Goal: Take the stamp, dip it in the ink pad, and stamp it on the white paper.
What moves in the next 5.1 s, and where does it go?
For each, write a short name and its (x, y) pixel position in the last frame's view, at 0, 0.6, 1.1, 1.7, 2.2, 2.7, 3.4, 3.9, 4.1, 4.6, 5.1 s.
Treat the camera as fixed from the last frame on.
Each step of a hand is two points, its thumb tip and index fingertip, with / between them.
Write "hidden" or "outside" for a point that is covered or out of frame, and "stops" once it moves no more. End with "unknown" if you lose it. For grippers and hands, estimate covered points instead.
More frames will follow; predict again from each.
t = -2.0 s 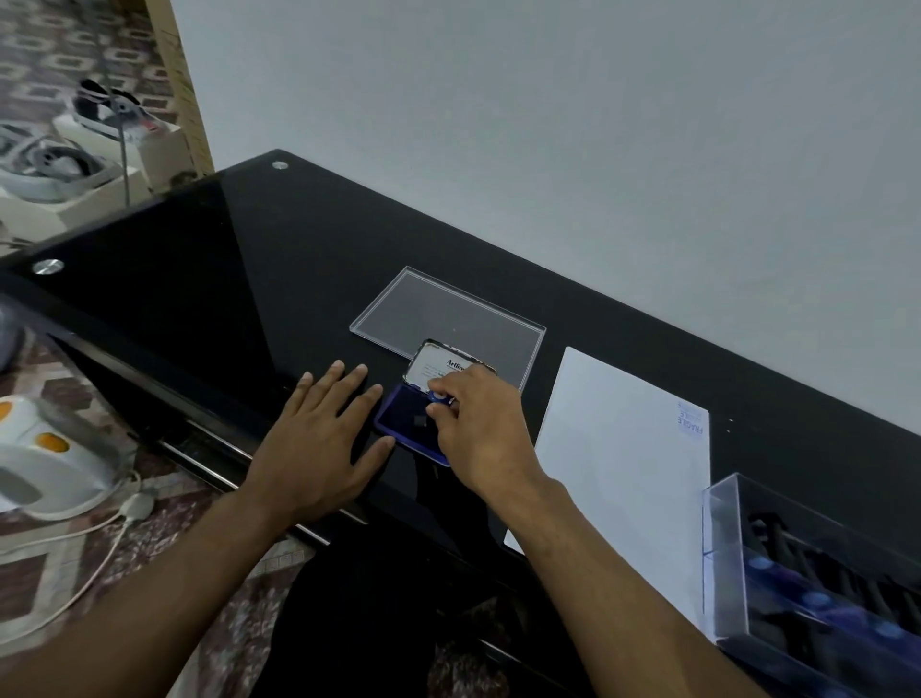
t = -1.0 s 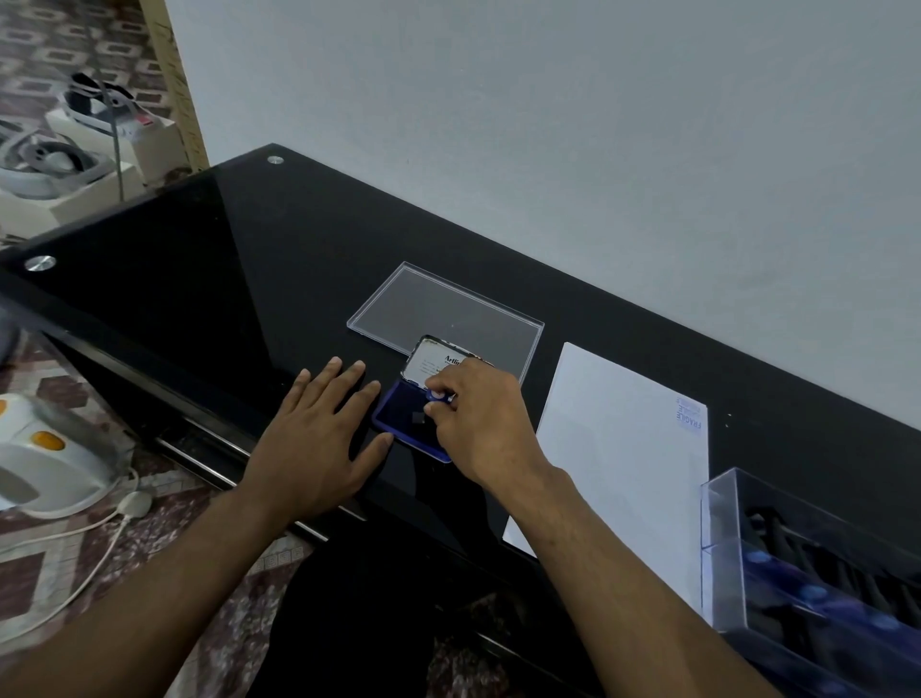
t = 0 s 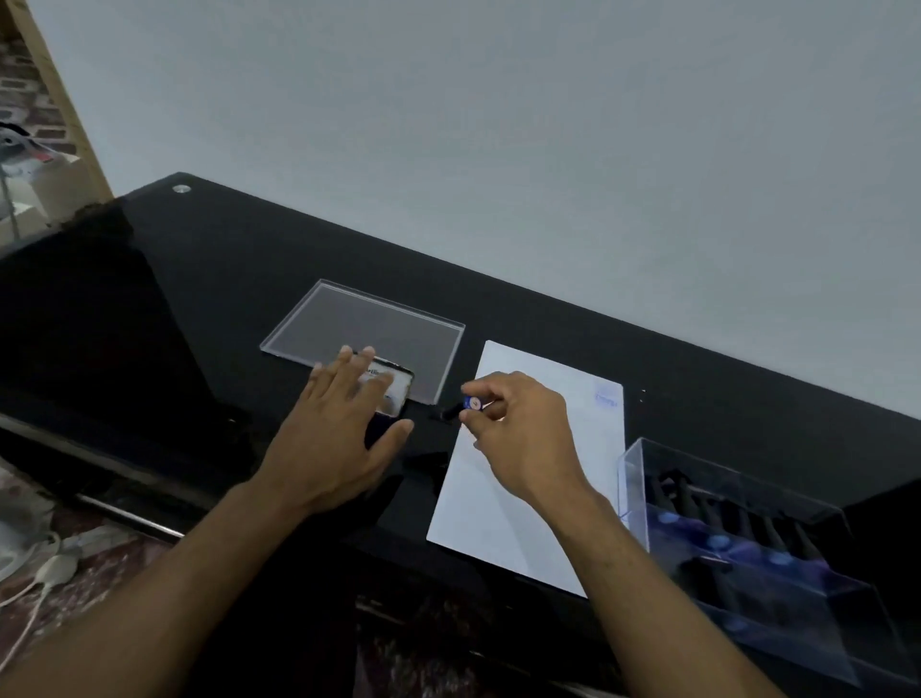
black rubber stamp with blue cap: (459, 409) (630, 396) (630, 390) (624, 399) (616, 400) (615, 400) (615, 401) (615, 401) (615, 401) (658, 400) (655, 402)
left hand: (405, 421)/(389, 372) (561, 408)/(546, 368) (581, 397)/(571, 360) (581, 400)/(567, 370) stops
right hand: (466, 408)/(463, 388) (638, 397)/(636, 390) (641, 382)/(637, 371) (629, 389)/(628, 377) (622, 391)/(621, 378) (618, 392)/(619, 378) (618, 392)/(620, 384) (618, 395)/(620, 383) (619, 391)/(618, 380) (679, 389)/(682, 384) (677, 391)/(679, 386)

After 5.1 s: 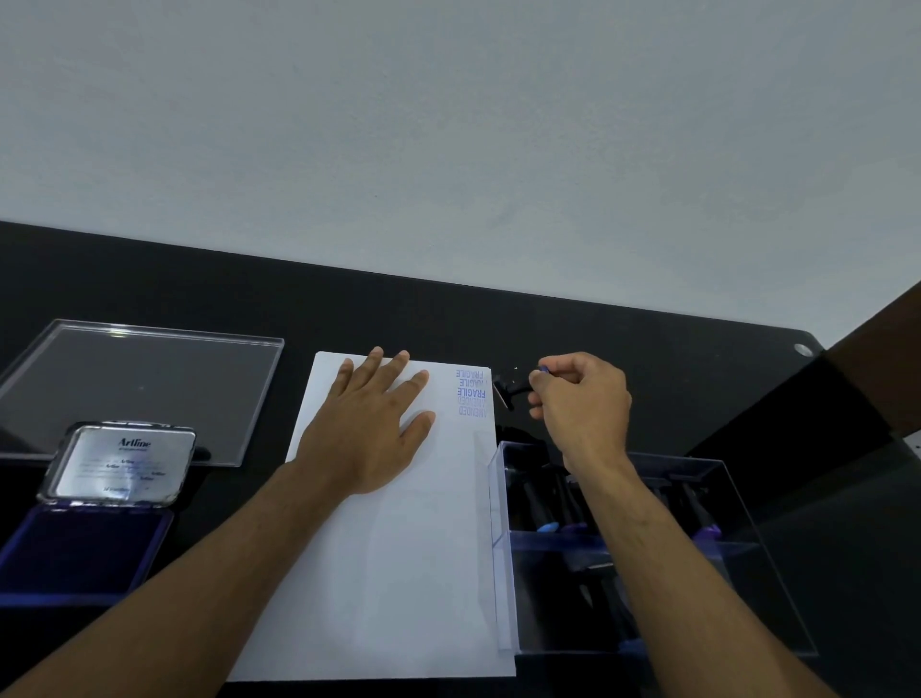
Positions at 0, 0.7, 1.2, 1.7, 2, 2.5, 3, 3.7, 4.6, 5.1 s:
black rubber stamp with blue cap: (520, 389) (485, 387) (269, 448) (51, 524) (19, 546) (32, 541) (30, 547) (38, 542) (67, 528) (364, 456)
left hand: (428, 409)/(422, 367) (407, 423)/(397, 370) (180, 529)/(179, 443) outside outside outside outside outside outside (269, 510)/(260, 419)
right hand: (540, 371)/(541, 364) (505, 372)/(509, 355) (280, 433)/(281, 402) (43, 520)/(47, 480) (9, 546)/(14, 497) (15, 545)/(25, 511) (11, 555)/(20, 528) (24, 550)/(30, 522) (54, 535)/(69, 466) (371, 449)/(373, 416)

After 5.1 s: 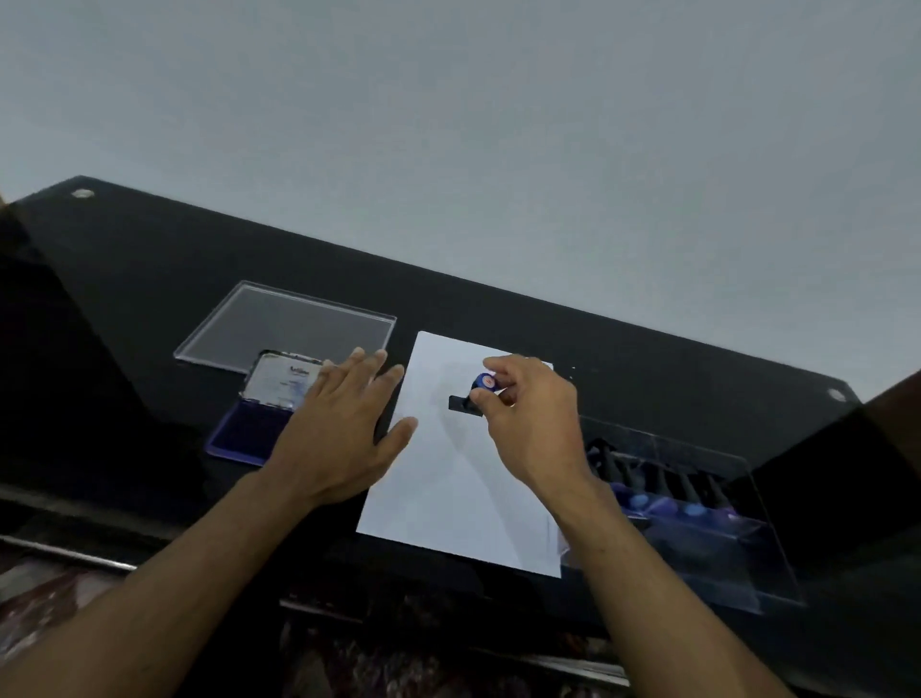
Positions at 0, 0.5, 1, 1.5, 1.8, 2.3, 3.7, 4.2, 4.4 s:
black rubber stamp with blue cap: (475, 393) (559, 379) (554, 378) (551, 383) (548, 383) stops
left hand: (411, 416)/(398, 362) (500, 402)/(488, 364) (513, 390)/(503, 361) stops
right hand: (482, 388)/(484, 367) (568, 376)/(567, 369) (560, 372)/(562, 362) (554, 377)/(560, 364) (550, 375)/(556, 363) (547, 377)/(552, 370) (543, 382)/(550, 383) stops

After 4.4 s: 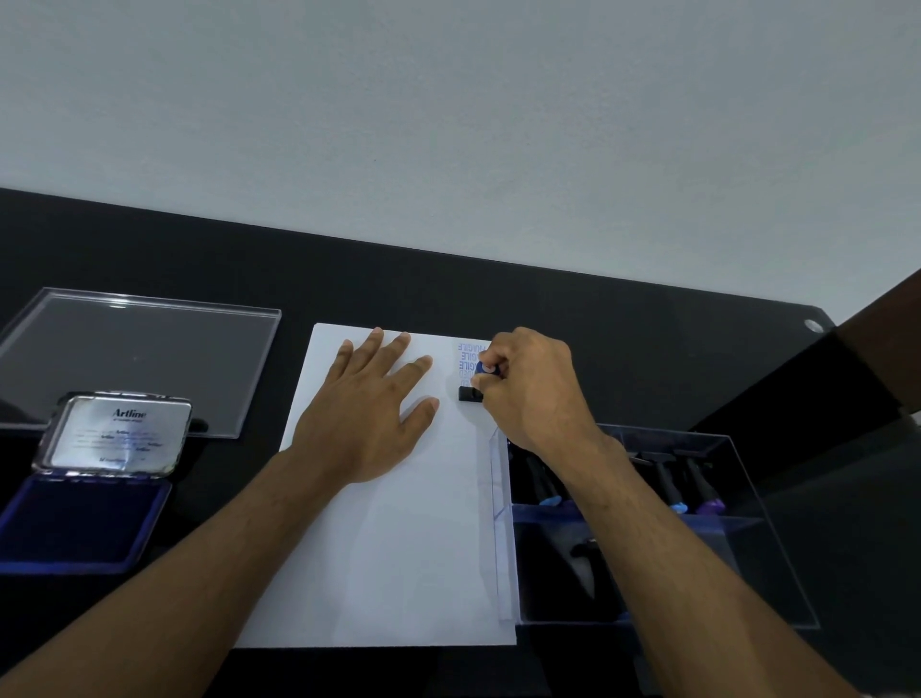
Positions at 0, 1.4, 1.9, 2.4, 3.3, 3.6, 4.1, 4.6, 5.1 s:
black rubber stamp with blue cap: (476, 381) (528, 375) (611, 467) (585, 569) (568, 594) stops
black rubber stamp with purple cap: (701, 485) (701, 485) (701, 485) (701, 485) hidden hidden hidden (682, 458) (670, 460)
left hand: (433, 396)/(424, 352) (442, 400)/(429, 351) (509, 497)/(494, 418) (525, 558)/(520, 478) (566, 555)/(545, 483) (617, 518)/(610, 449) (619, 486)/(617, 435) (624, 485)/(620, 432) (609, 494)/(590, 436)
right hand: (474, 374)/(484, 369) (549, 355)/(550, 345) (623, 458)/(624, 446) (580, 587)/(589, 577) (661, 535)/(654, 553) (720, 506)/(721, 519) (676, 480)/(686, 517) (709, 494)/(707, 464) (712, 490)/(700, 470)

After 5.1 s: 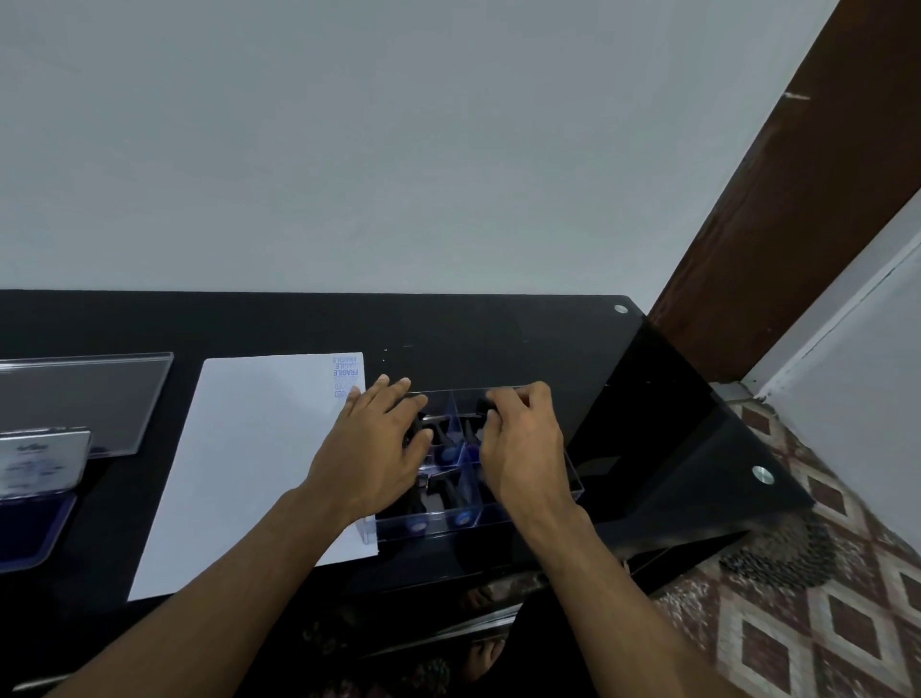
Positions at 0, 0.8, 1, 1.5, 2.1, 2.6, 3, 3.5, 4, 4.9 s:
black rubber stamp with purple cap: (489, 407) (77, 474) (12, 494) outside outside outside outside outside outside (271, 402)
left hand: (427, 428)/(421, 397) outside outside outside outside outside outside outside outside (197, 445)/(187, 400)
right hand: (494, 410)/(489, 400) (56, 485)/(45, 468) outside outside outside outside outside outside outside (254, 397)/(252, 378)

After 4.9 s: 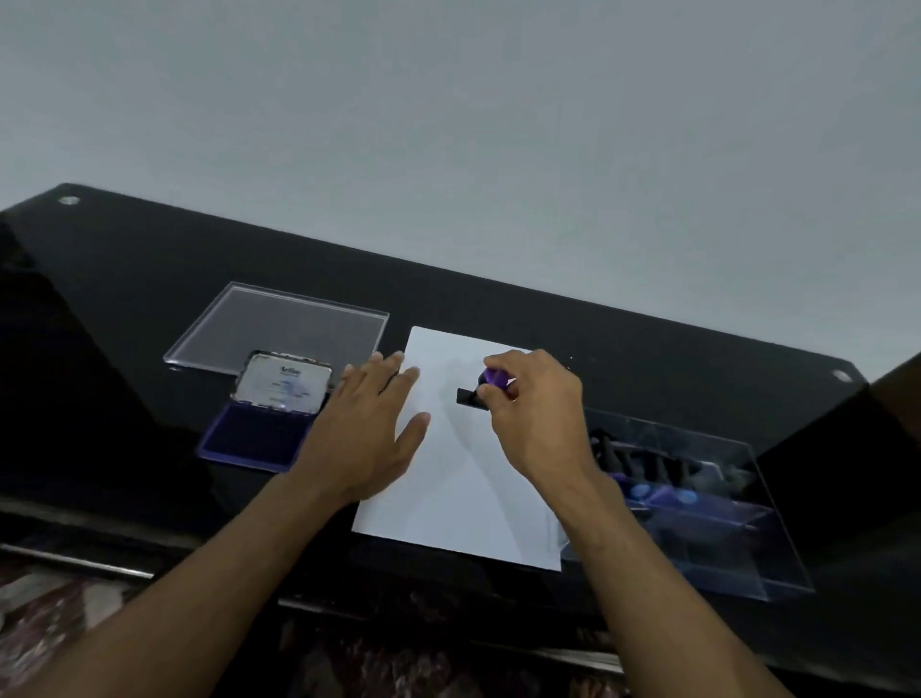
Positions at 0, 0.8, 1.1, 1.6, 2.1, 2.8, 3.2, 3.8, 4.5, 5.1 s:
black rubber stamp with purple cap: (484, 387) (548, 377) (545, 384) (542, 385) (542, 387) (542, 387) (542, 387) (584, 376) (584, 377) (554, 364)
left hand: (424, 412)/(415, 365) (501, 395)/(489, 361) (500, 394)/(488, 367) (500, 394)/(488, 366) (499, 395)/(488, 367) (499, 395)/(488, 365) (499, 394)/(487, 366) (499, 395)/(488, 367) (498, 395)/(488, 366) (483, 390)/(473, 352)
right hand: (486, 382)/(485, 363) (554, 369)/(554, 359) (546, 375)/(551, 362) (542, 375)/(548, 365) (542, 379)/(544, 362) (541, 380)/(543, 362) (542, 379)/(544, 362) (588, 368)/(597, 355) (589, 367)/(598, 354) (560, 359)/(570, 336)

